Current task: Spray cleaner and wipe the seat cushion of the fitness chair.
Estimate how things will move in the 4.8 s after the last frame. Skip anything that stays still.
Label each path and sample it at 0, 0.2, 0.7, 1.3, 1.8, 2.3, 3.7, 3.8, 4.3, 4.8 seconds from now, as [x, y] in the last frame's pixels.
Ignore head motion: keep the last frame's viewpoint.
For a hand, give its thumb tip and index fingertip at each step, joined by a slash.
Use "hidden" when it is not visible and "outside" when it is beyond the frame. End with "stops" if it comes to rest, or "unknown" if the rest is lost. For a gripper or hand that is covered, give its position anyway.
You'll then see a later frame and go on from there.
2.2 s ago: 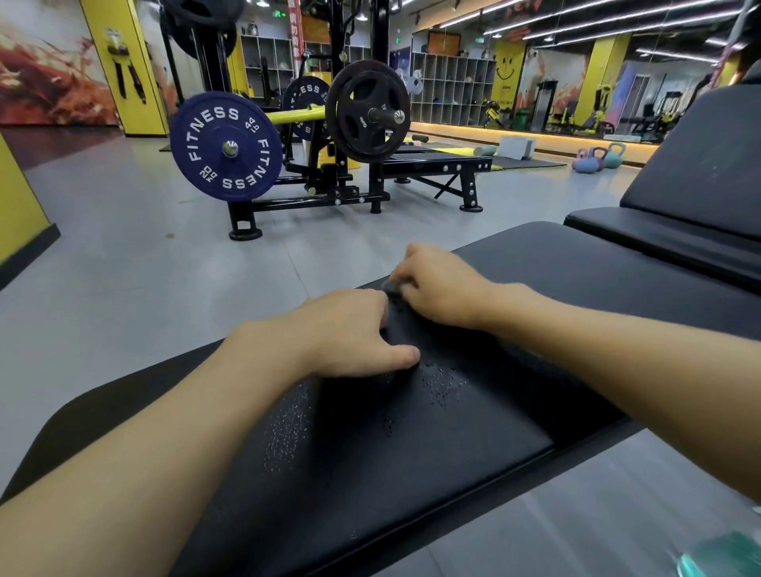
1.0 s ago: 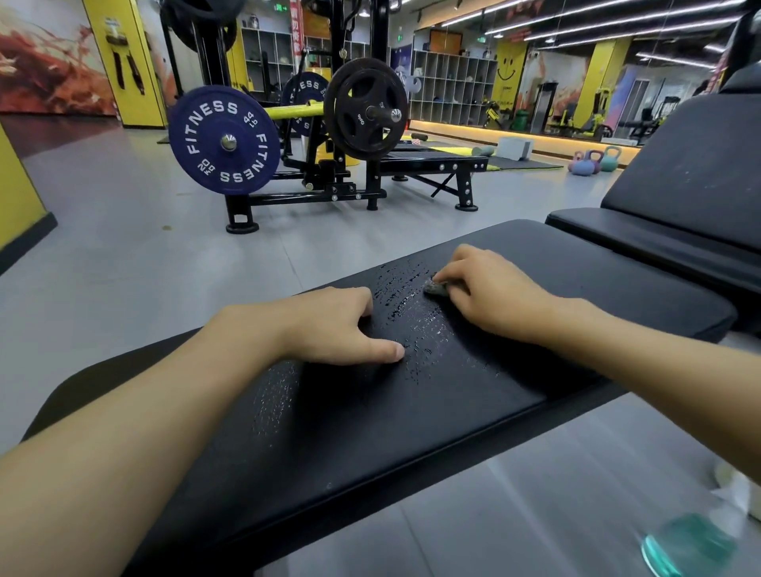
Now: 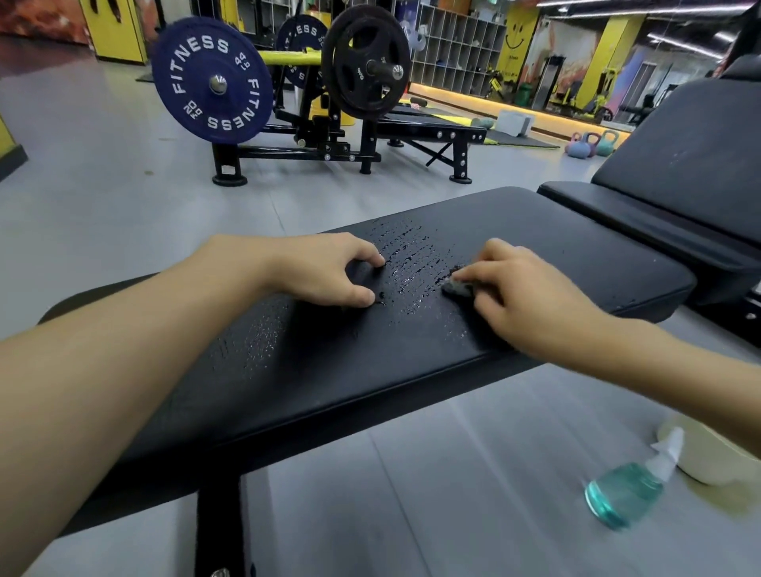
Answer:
small dark gray cloth: [458, 289] [412, 350] [401, 308] [415, 268] [349, 296] [392, 238] [355, 219] [314, 239] [322, 248] [335, 261]
left hand: [375, 294]/[387, 258] [375, 294]/[388, 260] [347, 285]/[379, 265] [341, 279]/[367, 264] [340, 286]/[354, 255] [327, 288]/[326, 244] [313, 289]/[294, 258] [312, 292]/[293, 261] [304, 289]/[292, 259] [288, 272]/[292, 255]
right hand: [473, 285]/[444, 277] [430, 351]/[401, 348] [406, 299]/[390, 301] [424, 257]/[422, 257] [356, 294]/[354, 298] [401, 231]/[397, 237] [368, 216]/[358, 223] [325, 235]/[311, 240] [331, 243]/[313, 246] [342, 255]/[320, 254]

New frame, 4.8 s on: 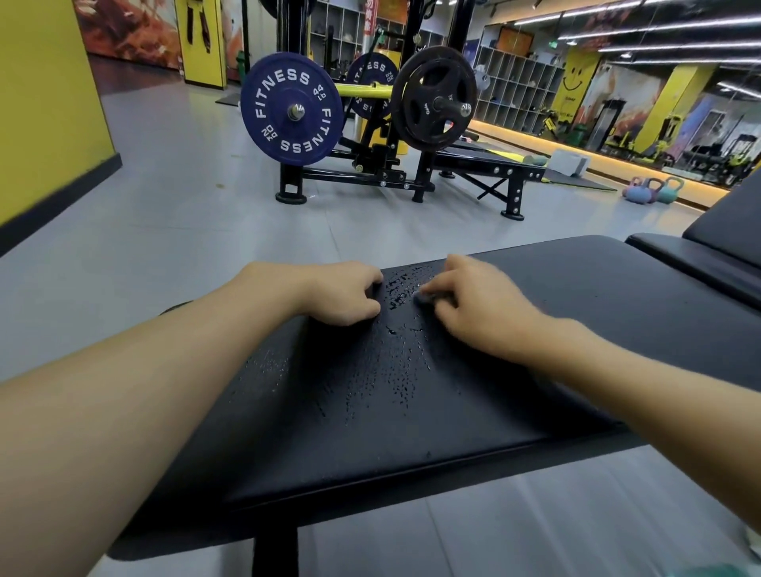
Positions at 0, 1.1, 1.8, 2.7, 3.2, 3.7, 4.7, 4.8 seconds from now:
small dark gray cloth: [426, 297] [427, 387] [386, 444] [421, 323] [357, 340] [398, 285] [348, 271] [336, 274]
left hand: [377, 303]/[377, 286] [383, 312]/[382, 279] [369, 312]/[371, 283] [337, 299]/[349, 279] [332, 303]/[346, 283] [320, 299]/[319, 269] [280, 298]/[292, 304] [287, 298]/[294, 294]
right hand: [434, 292]/[410, 289] [445, 387]/[409, 379] [395, 457]/[378, 450] [431, 314]/[408, 312] [365, 335]/[347, 320] [403, 279]/[394, 280] [355, 267]/[347, 270] [341, 270]/[333, 272]

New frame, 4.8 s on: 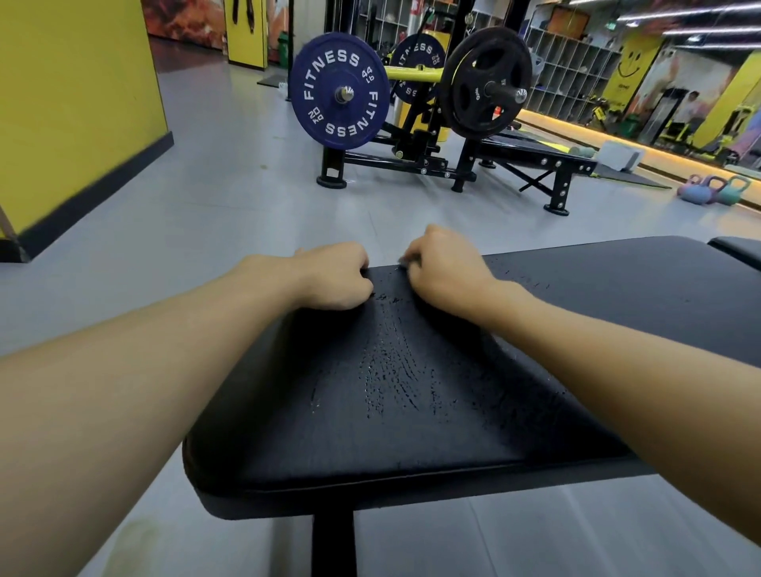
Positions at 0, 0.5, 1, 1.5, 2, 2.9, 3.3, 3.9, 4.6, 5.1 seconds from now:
small dark gray cloth: [404, 262] [379, 293] [412, 285] [378, 349] [420, 352] [385, 385] [372, 354] [369, 313] [361, 279] [284, 307]
left hand: [358, 283]/[360, 280] [346, 287]/[359, 257] [340, 285]/[367, 268] [339, 290]/[366, 268] [347, 294]/[364, 275] [326, 282]/[339, 270] [313, 281]/[332, 271] [295, 283]/[310, 276] [266, 286]/[295, 280] [245, 287]/[274, 285]
right hand: [411, 259]/[400, 260] [390, 292]/[373, 293] [420, 279]/[399, 273] [389, 352]/[371, 348] [439, 352]/[403, 341] [401, 379]/[378, 379] [380, 347]/[359, 345] [379, 304]/[358, 301] [373, 271]/[356, 271] [295, 301]/[276, 302]

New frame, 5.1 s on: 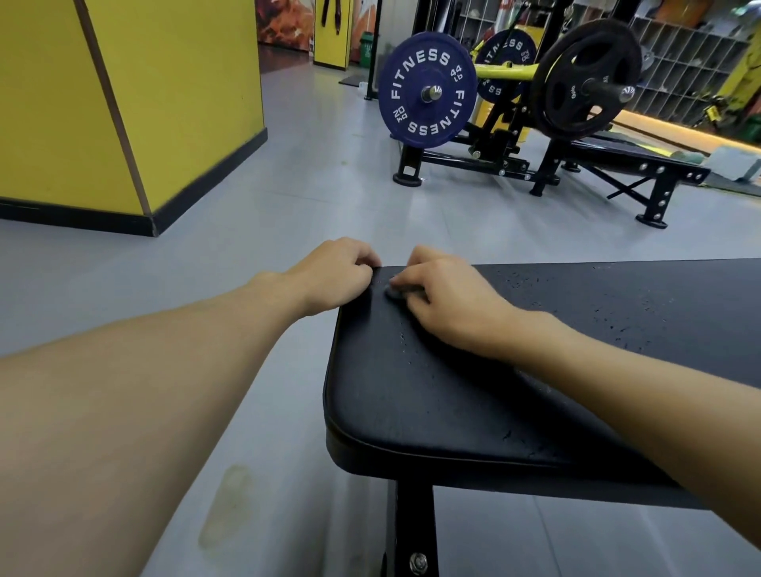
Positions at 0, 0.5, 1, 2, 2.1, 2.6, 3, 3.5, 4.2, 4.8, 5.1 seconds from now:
small dark gray cloth: [396, 293] [427, 272] [395, 343] [374, 403] [385, 340] [340, 353] [363, 307] [451, 271] [581, 284] [708, 295] outside
left hand: [358, 271]/[383, 272] [360, 273]/[386, 271] [363, 274]/[388, 269] [345, 268]/[366, 261] [346, 268]/[365, 264] [343, 228]/[361, 262] [369, 224]/[386, 265] [443, 228]/[451, 275] [586, 244]/[585, 276] [753, 279]/[719, 297] outside
right hand: [408, 288]/[388, 287] [441, 266]/[417, 262] [409, 344]/[378, 338] [395, 396]/[352, 396] [402, 336]/[368, 335] [359, 356]/[326, 361] [376, 305]/[346, 305] [485, 274]/[453, 269] [614, 283]/[577, 273] [753, 296]/[703, 282] outside

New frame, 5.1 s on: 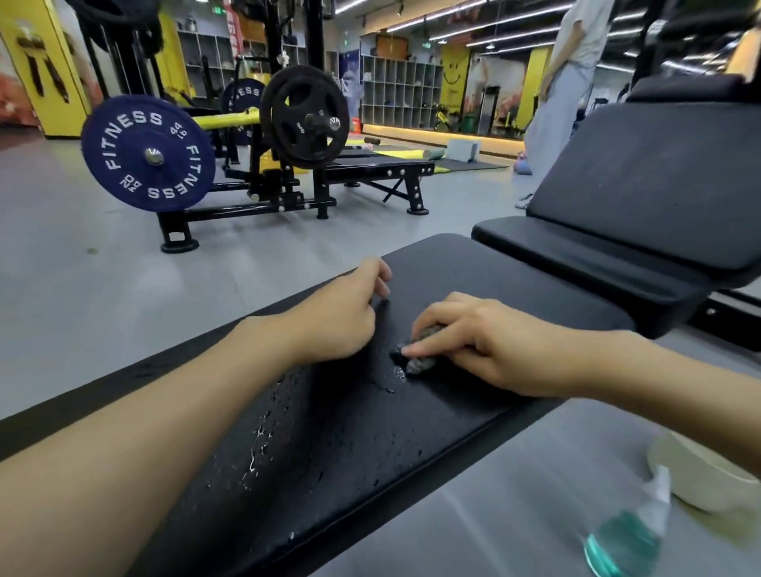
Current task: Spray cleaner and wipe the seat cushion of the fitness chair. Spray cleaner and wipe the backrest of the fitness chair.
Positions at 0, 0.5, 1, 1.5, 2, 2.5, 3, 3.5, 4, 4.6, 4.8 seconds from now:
small dark gray cloth: [419, 356] [459, 281] [584, 397] [728, 531] outside outside outside outside outside outside outside
teal spray bottle with white nozzle: [629, 537] [629, 537] [629, 537] [658, 545] outside [682, 167] [584, 214] [663, 271] outside [686, 492] [672, 494]
left hand: [357, 308]/[388, 286] [469, 320]/[438, 297] [735, 448]/outside [664, 520]/[641, 511] outside [651, 126]/[646, 148] [597, 171]/[588, 189] [696, 214]/[660, 252] outside [679, 480]/[662, 446] [675, 475]/[638, 431]
right hand: [445, 344]/[402, 351] [490, 273]/[450, 270] [740, 445]/[721, 450] [727, 507]/[709, 515] outside outside outside/[742, 161] outside outside outside/[758, 407] outside

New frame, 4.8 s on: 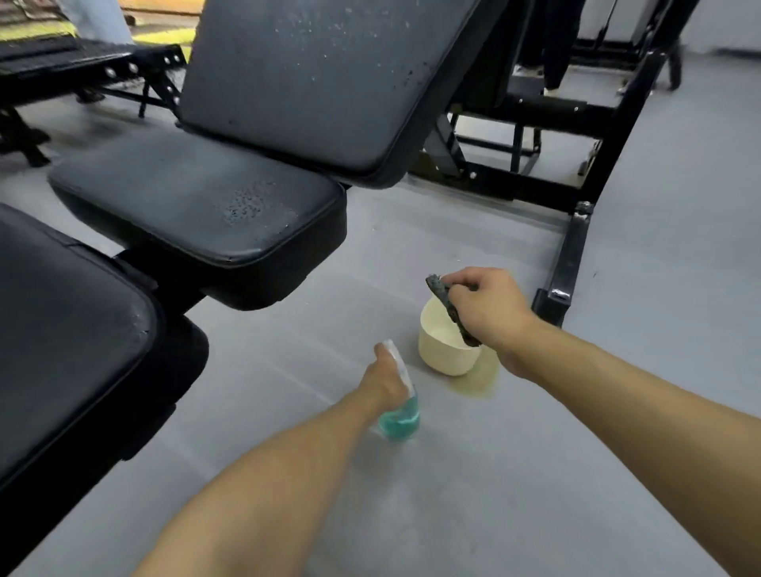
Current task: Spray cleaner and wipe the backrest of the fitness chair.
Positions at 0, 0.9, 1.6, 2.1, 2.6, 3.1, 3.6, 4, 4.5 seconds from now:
small dark gray cloth: [451, 307] [181, 97] [152, 126] [141, 137] [141, 146] [120, 140] [111, 151] [104, 165] [93, 160]
teal spray bottle with white nozzle: [400, 407] [333, 321] hidden hidden hidden hidden hidden hidden hidden
left hand: [407, 382]/[381, 347] [87, 160]/[111, 166] [89, 180]/[87, 161] [94, 180]/[87, 151] [82, 172]/[67, 139] [67, 166]/[61, 137] [10, 95]/[50, 128] outside/[20, 115] outside/[50, 133]
right hand: [458, 291]/[433, 284] [186, 87]/[173, 85] [158, 119]/[148, 132] [153, 135]/[132, 145] [153, 145]/[124, 156] [122, 135]/[106, 145] [120, 150]/[81, 153] [108, 160]/[74, 175] [98, 158]/[62, 169]

